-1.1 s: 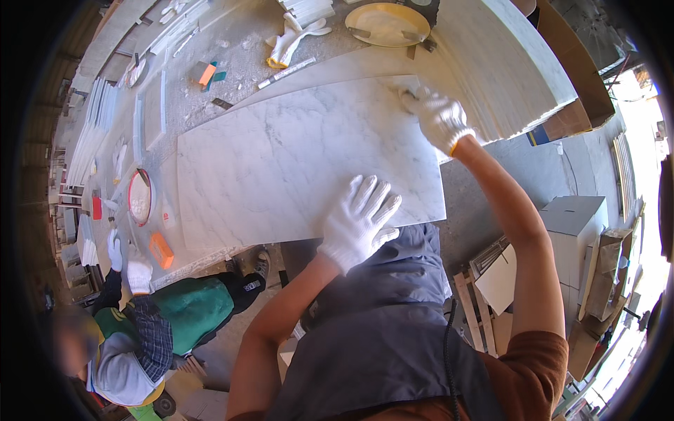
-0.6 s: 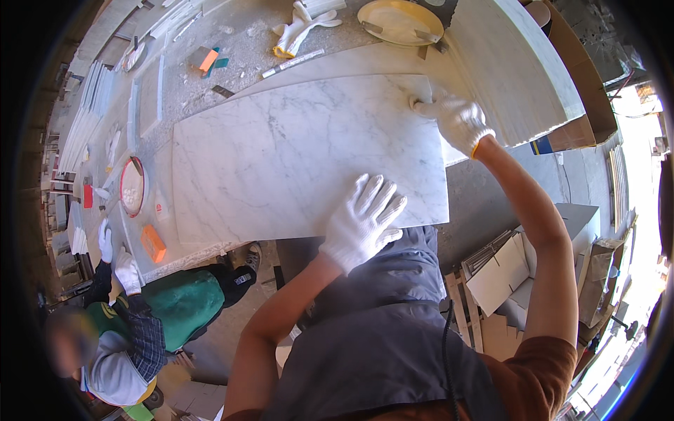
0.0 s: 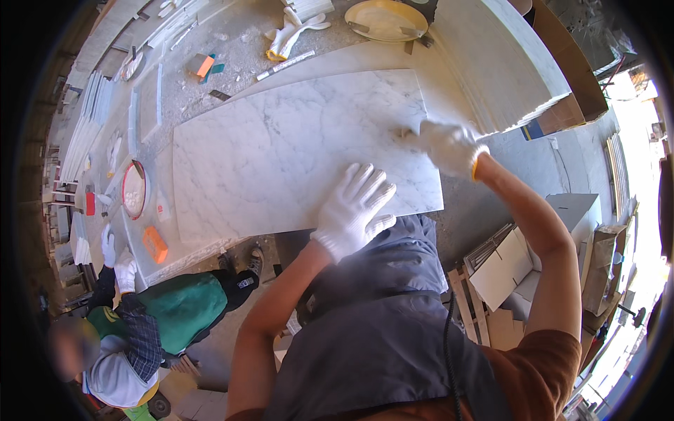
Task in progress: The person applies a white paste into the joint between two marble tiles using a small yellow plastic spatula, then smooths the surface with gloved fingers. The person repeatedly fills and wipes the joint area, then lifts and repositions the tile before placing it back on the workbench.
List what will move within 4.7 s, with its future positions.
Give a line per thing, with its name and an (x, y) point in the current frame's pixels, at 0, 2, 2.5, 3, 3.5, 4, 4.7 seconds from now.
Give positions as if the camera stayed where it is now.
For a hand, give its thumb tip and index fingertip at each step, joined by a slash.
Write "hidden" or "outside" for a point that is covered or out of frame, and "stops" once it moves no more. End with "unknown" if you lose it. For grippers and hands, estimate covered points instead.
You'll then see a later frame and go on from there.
large white marble tile: (300, 151) (236, 179) (253, 172) (272, 166) (284, 164) (302, 155) (302, 155)
small grey polishing pad: (406, 135) (194, 166) (189, 188) (195, 182) (201, 105) (206, 102) (206, 102)
left hand: (392, 219)/(392, 187) (271, 284)/(251, 281) (226, 241)/(213, 235) (225, 242)/(213, 236) (223, 260)/(211, 252) (271, 272)/(262, 258) (338, 270)/(342, 247)
right hand: (421, 146)/(418, 138) (199, 168)/(193, 163) (189, 184)/(186, 189) (199, 182)/(196, 187) (216, 118)/(210, 115) (241, 159)/(225, 144) (426, 28)/(436, 23)

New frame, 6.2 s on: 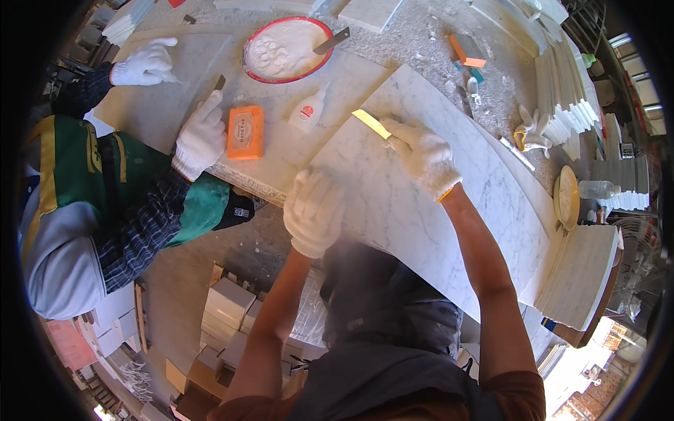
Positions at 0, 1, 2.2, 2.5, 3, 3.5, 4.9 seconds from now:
flat metal scraper blade: (372, 124) (360, 125) (348, 130) (347, 144) (353, 111) (347, 127) (384, 220)
left hand: (340, 199)/(340, 186) (340, 200)/(340, 186) (340, 201)/(340, 189) (340, 202)/(341, 189) (336, 202)/(339, 190) (339, 203)/(339, 190) (288, 194)/(286, 178)
right hand: (391, 143)/(385, 123) (382, 137)/(372, 121) (377, 128)/(357, 121) (382, 133)/(362, 127) (377, 128)/(361, 115) (377, 135)/(359, 120) (421, 222)/(400, 208)

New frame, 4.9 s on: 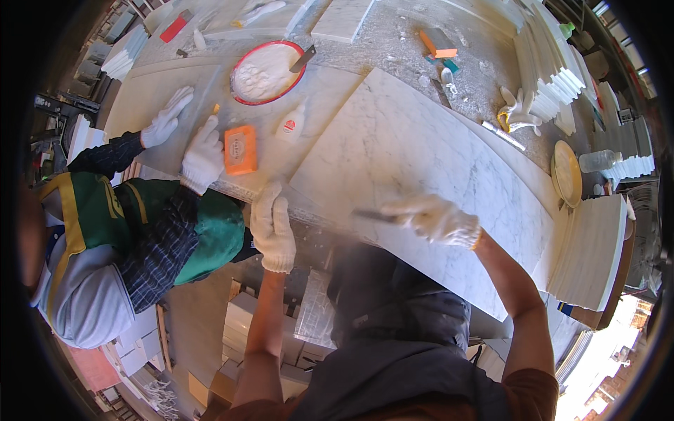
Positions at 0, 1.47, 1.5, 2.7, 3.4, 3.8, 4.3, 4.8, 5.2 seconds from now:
large white marble tile: (416, 184) (416, 184) (416, 184) (414, 185) (412, 190) (411, 208) (409, 206) (406, 202) (410, 215)
flat metal scraper blade: (374, 216) (572, 189) (571, 190) (570, 197) stops
left hand: (284, 201)/(280, 187) (321, 239)/(318, 225) (322, 238)/(319, 224) (364, 240)/(367, 228) (503, 194)/(509, 170) (371, 132)/(358, 105) (359, 115)/(334, 93) (360, 103)/(349, 99) (304, 131)/(300, 129)
right hand: (408, 213)/(387, 203) (579, 197)/(579, 193) (578, 197)/(579, 192) (505, 296)/(503, 285) (508, 282)/(500, 284) (513, 280)/(500, 286) (510, 289)/(502, 288) (510, 273)/(504, 275) (530, 252)/(524, 251)

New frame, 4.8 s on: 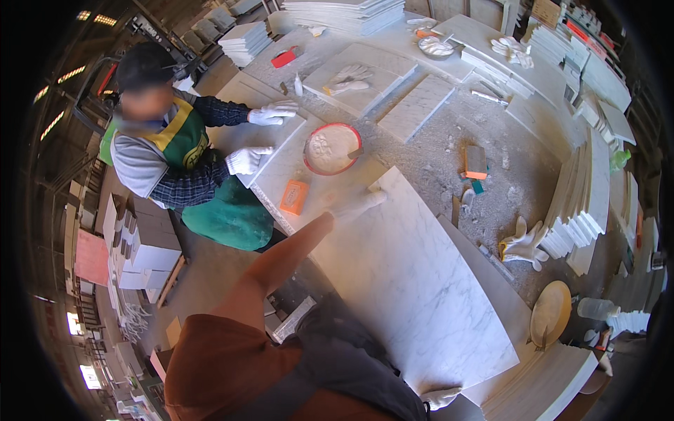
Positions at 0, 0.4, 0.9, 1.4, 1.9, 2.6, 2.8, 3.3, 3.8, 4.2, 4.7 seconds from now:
large white marble tile: (411, 284) (398, 295) (353, 288) (329, 282) (313, 261) (220, 270) (208, 290) (199, 334) (167, 332) (163, 310) (146, 263)
left hand: (383, 198)/(382, 190) (331, 205)/(335, 199) (210, 254)/(232, 257) (195, 306)/(209, 294) (193, 270)/(204, 260) (187, 337)/(191, 327) (197, 367)/(200, 355) (219, 395)/(223, 382) (187, 368)/(194, 357) (164, 342)/(172, 333) (134, 291)/(143, 286)
right hand: (462, 381)/(460, 381) (484, 370)/(484, 368) (500, 316)/(506, 302) (460, 266)/(481, 246) (419, 269)/(452, 249) (212, 208)/(217, 202) (185, 217)/(188, 213) (154, 250)/(162, 244) (126, 265)/(136, 263) (132, 263)/(141, 256) (133, 226)/(140, 222)

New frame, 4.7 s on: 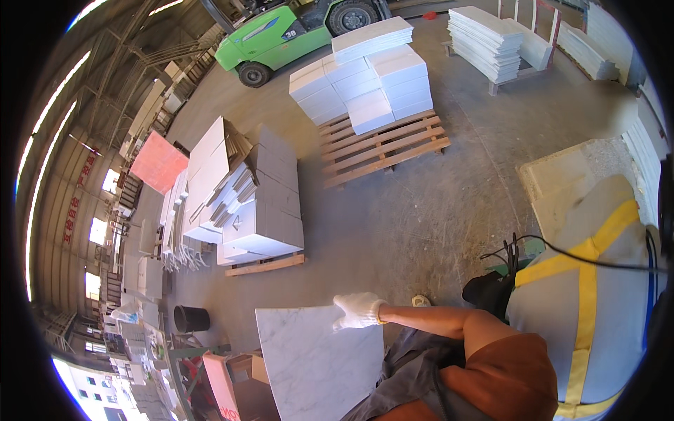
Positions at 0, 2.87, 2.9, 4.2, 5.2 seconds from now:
large white marble tile: (319, 358) (480, 27) (481, 26) (489, 13) (495, 15)
left hand: (259, 362)/(273, 351) (400, 37)/(403, 44) (402, 36)/(405, 43) (465, 5)/(463, 11) (482, 18)/(483, 18)
right hand: (335, 327)/(341, 306) (519, 29)/(524, 34) (519, 27)/(524, 32) (510, 26)/(511, 34) (508, 30)/(511, 36)

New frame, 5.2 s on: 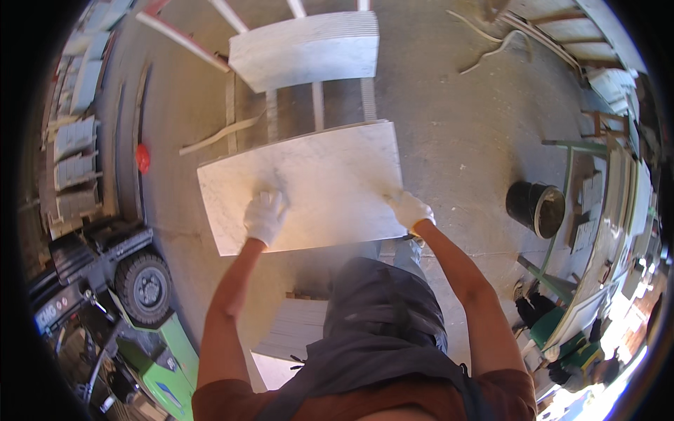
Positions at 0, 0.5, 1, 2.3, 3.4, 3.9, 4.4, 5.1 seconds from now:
large white marble tile: (305, 189) (369, 228) hidden hidden hidden hidden hidden hidden
white knit work glove: hidden hidden hidden (509, 363) (526, 381) (526, 395) (539, 384) (558, 376)
left hand: (278, 210)/(271, 196) (406, 245)/(400, 230) (530, 292)/(524, 285) (522, 358)/(521, 350) (536, 378)/(536, 377) (536, 392)/(535, 390) (560, 385)/(555, 382) (558, 378)/(560, 377)
right hand: (390, 207)/(397, 199) (461, 274)/(459, 259) (506, 286)/(505, 279) (518, 365)/(525, 364) (516, 406)/(515, 401) (521, 397)/(523, 394) (542, 385)/(543, 379) (561, 371)/(560, 368)

